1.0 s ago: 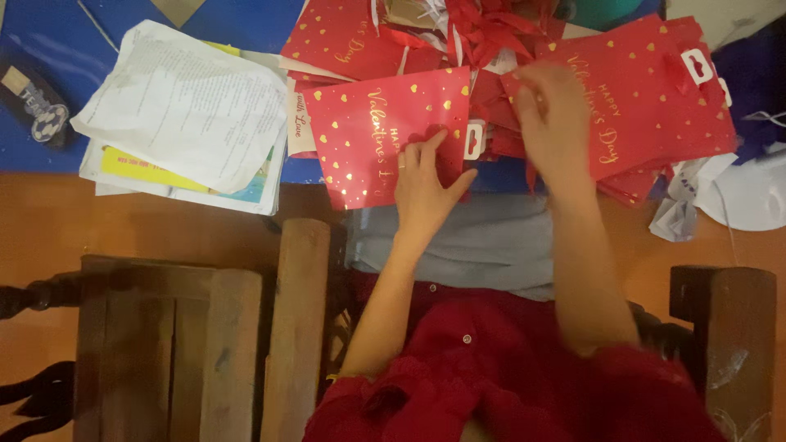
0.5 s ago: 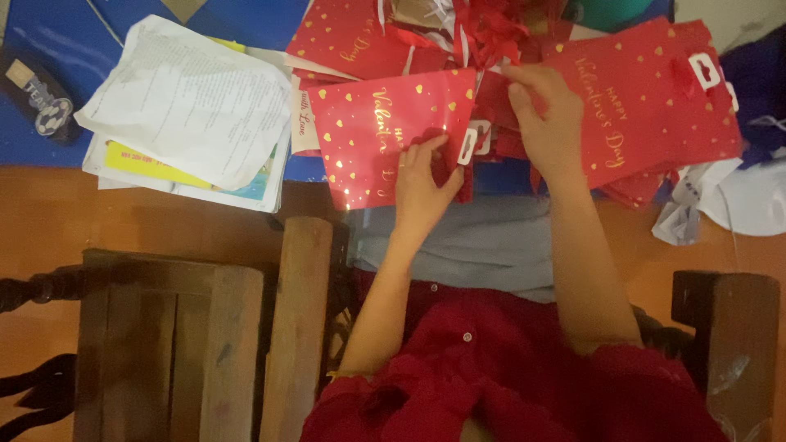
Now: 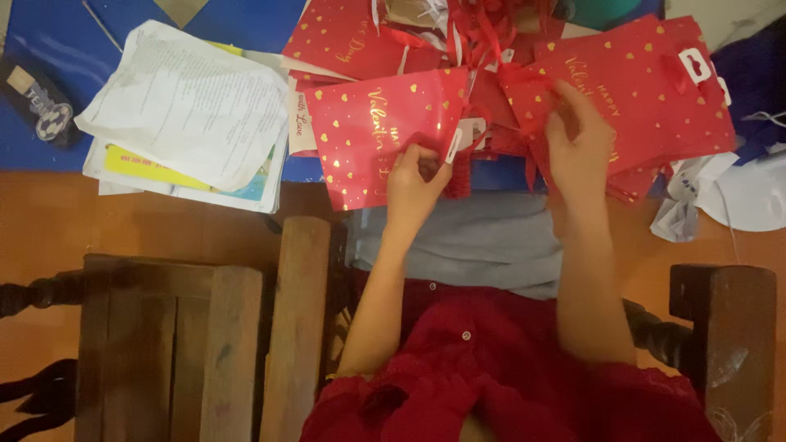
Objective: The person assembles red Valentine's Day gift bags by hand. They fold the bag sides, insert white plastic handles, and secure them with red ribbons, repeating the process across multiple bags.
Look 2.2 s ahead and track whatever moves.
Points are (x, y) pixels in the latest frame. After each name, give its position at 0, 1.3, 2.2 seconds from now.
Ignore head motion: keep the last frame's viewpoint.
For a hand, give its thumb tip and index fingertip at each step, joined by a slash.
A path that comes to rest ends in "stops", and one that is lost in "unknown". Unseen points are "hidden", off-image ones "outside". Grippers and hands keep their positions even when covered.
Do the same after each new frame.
red ribbon: (518, 81) (499, 161) (462, 125)
right hand: (550, 120)/(557, 86) (528, 211)/(530, 185) (449, 167)/(449, 154)

